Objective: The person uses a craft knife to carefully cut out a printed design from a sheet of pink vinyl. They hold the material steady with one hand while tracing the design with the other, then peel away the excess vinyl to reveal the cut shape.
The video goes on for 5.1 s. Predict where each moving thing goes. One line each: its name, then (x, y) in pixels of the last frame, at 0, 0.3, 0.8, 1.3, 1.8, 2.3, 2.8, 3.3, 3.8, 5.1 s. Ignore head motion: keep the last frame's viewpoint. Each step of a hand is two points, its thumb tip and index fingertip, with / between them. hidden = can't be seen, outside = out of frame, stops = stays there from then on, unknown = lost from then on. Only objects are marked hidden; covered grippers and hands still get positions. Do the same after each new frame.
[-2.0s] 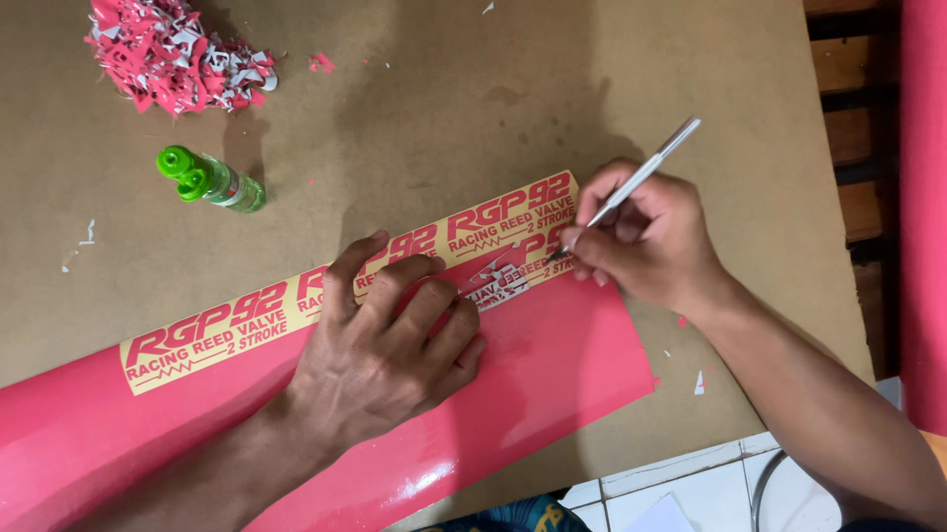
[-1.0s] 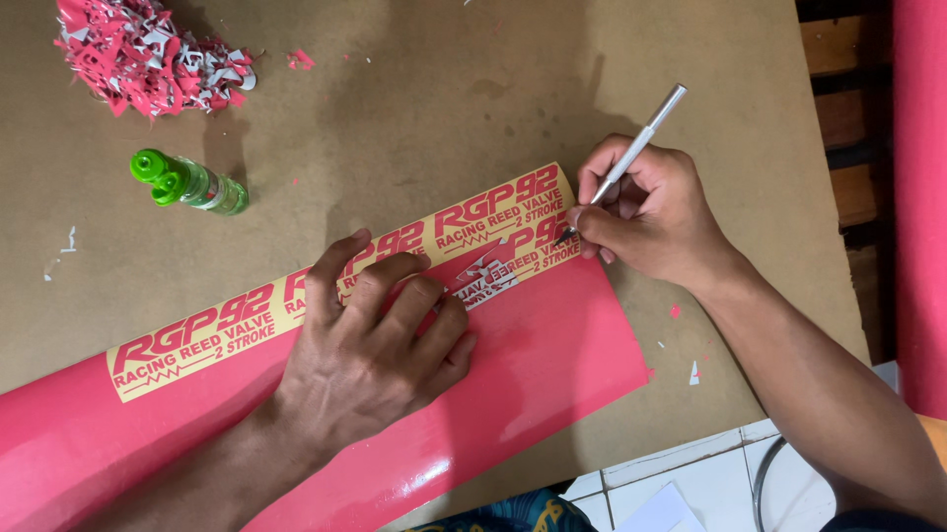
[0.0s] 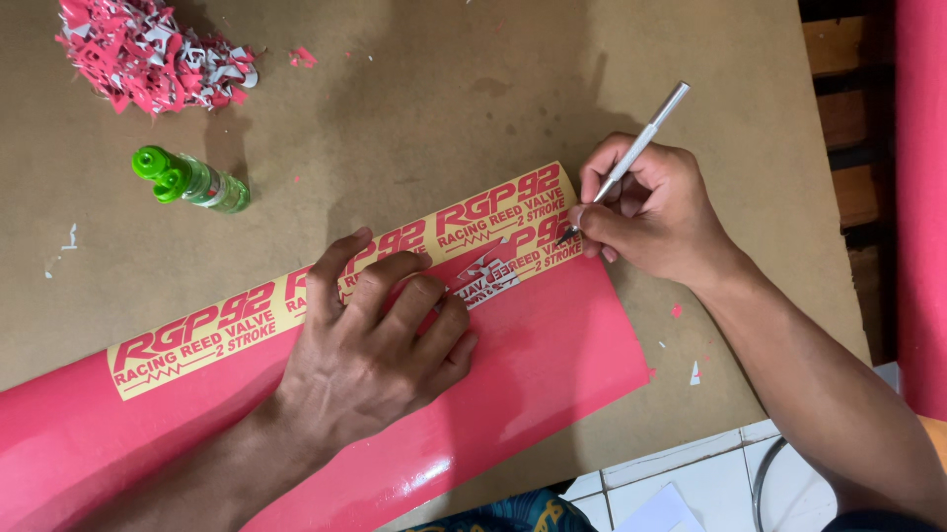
silver craft knife: (627, 161) (624, 163) (627, 163) (621, 185) (603, 193) (633, 173) (633, 170) (628, 172) (635, 168) (616, 155)
right hand: (570, 211)/(590, 205) (572, 215)/(585, 209) (571, 215)/(590, 207) (554, 231)/(582, 221) (538, 242)/(558, 233) (580, 221)/(598, 217) (581, 222)/(596, 220) (582, 225)/(595, 220) (578, 219)/(600, 213) (554, 207)/(577, 195)

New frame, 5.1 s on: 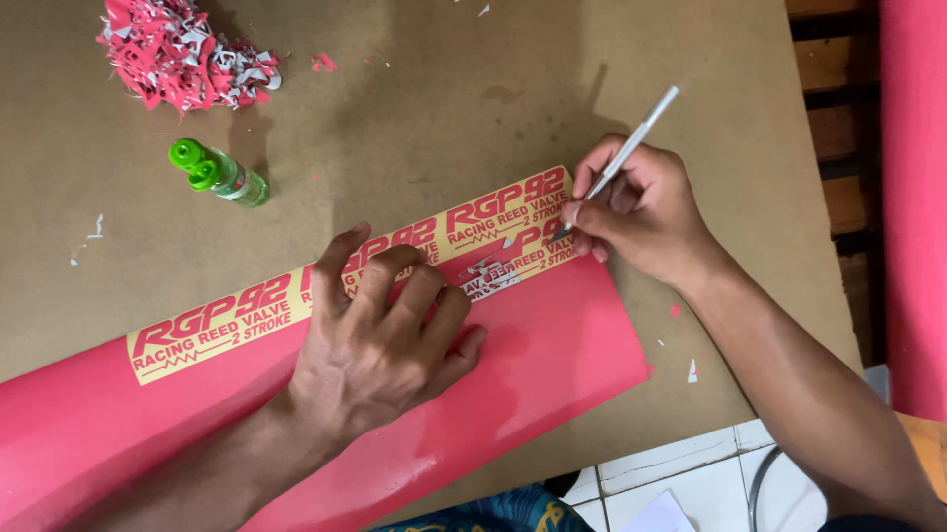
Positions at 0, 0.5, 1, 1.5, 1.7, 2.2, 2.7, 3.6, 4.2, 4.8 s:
silver craft knife: (618, 160) (590, 167) (575, 173) (579, 171) (593, 161) (584, 173) (580, 169) (580, 172) (586, 187) (579, 191)
right hand: (559, 208)/(582, 197) (529, 211)/(551, 199) (523, 213)/(541, 209) (525, 211)/(545, 206) (536, 199)/(557, 194) (530, 216)/(548, 209) (534, 220)/(547, 210) (530, 220)/(548, 215) (526, 236)/(547, 229) (525, 241)/(543, 235)

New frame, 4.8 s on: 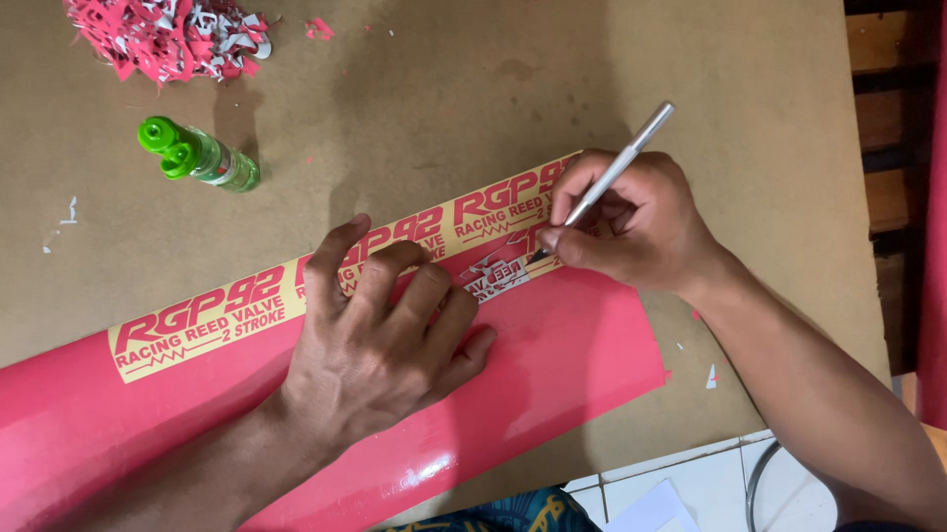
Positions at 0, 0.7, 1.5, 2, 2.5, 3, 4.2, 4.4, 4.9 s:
silver craft knife: (604, 180) (605, 168) (602, 172) (600, 175) (609, 169) (623, 171) (604, 174) (602, 177) (603, 184)
strip of excess pink vinyl with white underside: (493, 275) (495, 280) (494, 280) (494, 281) (488, 285) (482, 283) (475, 280) stops
left hand: (488, 312)/(446, 301) (494, 316)/(435, 298) (495, 317)/(440, 306) (495, 319)/(439, 307) (487, 307)/(433, 308) (482, 310)/(423, 309) (481, 301)/(415, 301) (486, 302)/(411, 301) (484, 309)/(406, 295)
right hand: (541, 234)/(562, 229) (541, 215)/(562, 209) (546, 219)/(561, 213) (536, 221)/(556, 215) (541, 215)/(564, 205) (553, 216)/(574, 208) (539, 217)/(560, 209) (537, 220)/(554, 213) (534, 227)/(555, 218)

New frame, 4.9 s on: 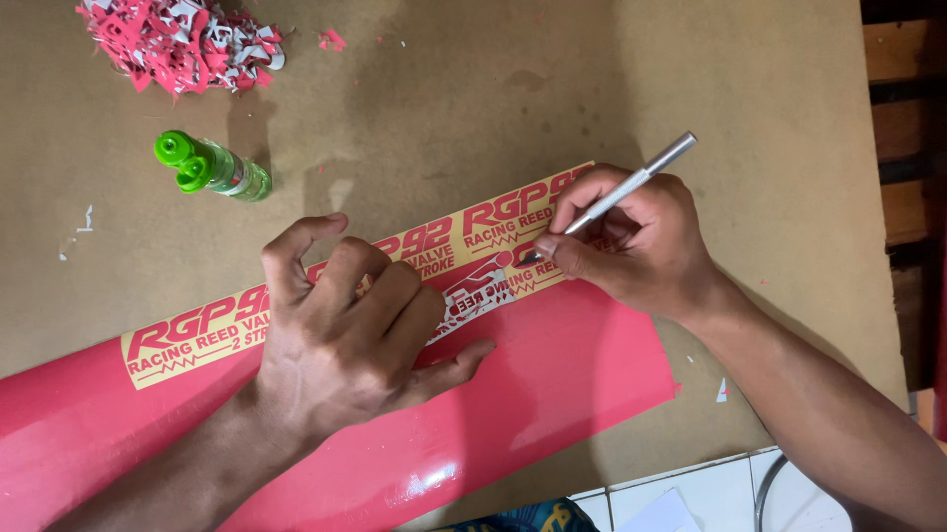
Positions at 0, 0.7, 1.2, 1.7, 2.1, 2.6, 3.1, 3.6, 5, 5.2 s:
silver craft knife: (610, 198) (602, 210) (607, 208) (603, 210) (602, 191) (612, 176) (727, 139) (613, 186) (604, 188) (601, 191)
strip of excess pink vinyl with white underside: (473, 297) (474, 300) (475, 297) (474, 296) (467, 305) (457, 314) (446, 316) (442, 312) (429, 311) (428, 310)
left hand: (488, 325)/(410, 310) (486, 319)/(413, 307) (486, 316)/(410, 306) (485, 314)/(413, 303) (489, 336)/(416, 304) (442, 386)/(387, 349) (439, 384)/(372, 345) (435, 378)/(370, 343) (421, 356)/(357, 342) (419, 357)/(356, 342)
right hand: (540, 240)/(561, 231) (529, 256)/(549, 244) (533, 252)/(554, 240) (532, 255)/(552, 243) (540, 244)/(562, 239) (556, 233)/(571, 217) (634, 180)/(656, 151) (540, 229)/(554, 212) (536, 223)/(554, 212) (529, 238)/(549, 224)

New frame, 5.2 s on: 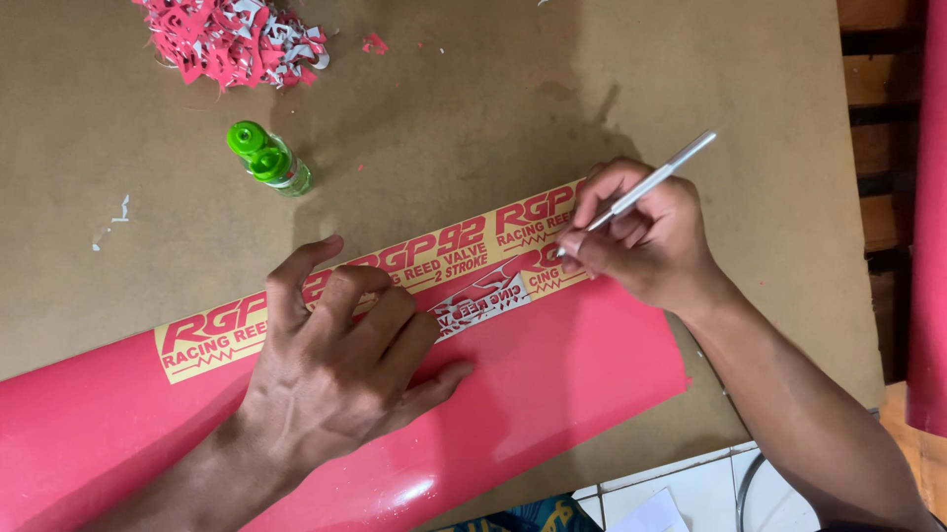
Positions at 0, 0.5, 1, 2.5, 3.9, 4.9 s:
silver craft knife: (633, 195) (606, 225) (609, 220) (609, 213) (610, 217) (640, 205)
right hand: (561, 238)/(583, 224) (539, 262)/(560, 255) (544, 260)/(565, 252) (545, 252)/(568, 244) (548, 257)/(570, 250) (570, 233)/(581, 230)

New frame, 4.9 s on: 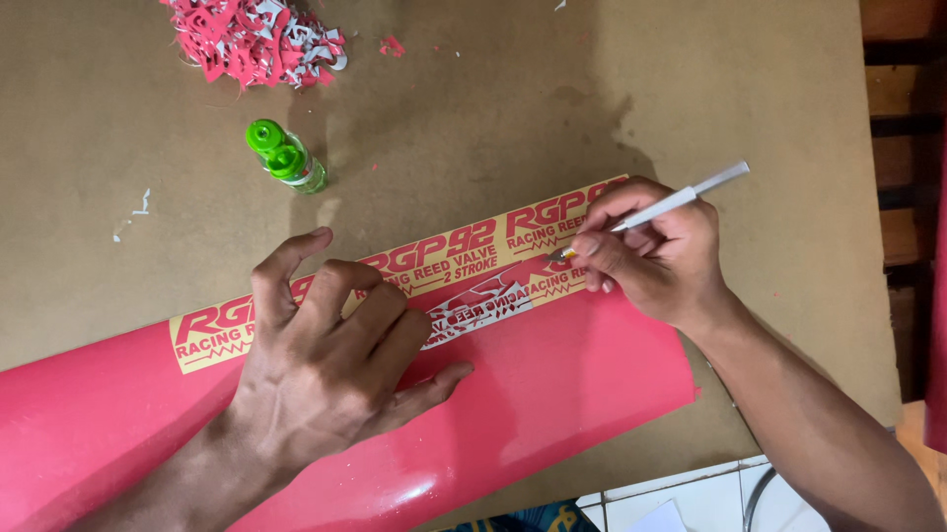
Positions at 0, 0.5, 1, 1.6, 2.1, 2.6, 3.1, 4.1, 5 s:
silver craft knife: (651, 211) (635, 224) (624, 232) (650, 197) (697, 221) (594, 265) (616, 255) (647, 214) (617, 266)
right hand: (579, 238)/(591, 236) (571, 263)/(575, 255) (565, 273)/(569, 266) (596, 218)/(585, 217) (636, 207)/(610, 208) (522, 292)/(578, 292) (537, 275)/(598, 273) (576, 249)/(573, 244) (555, 248)/(549, 238)

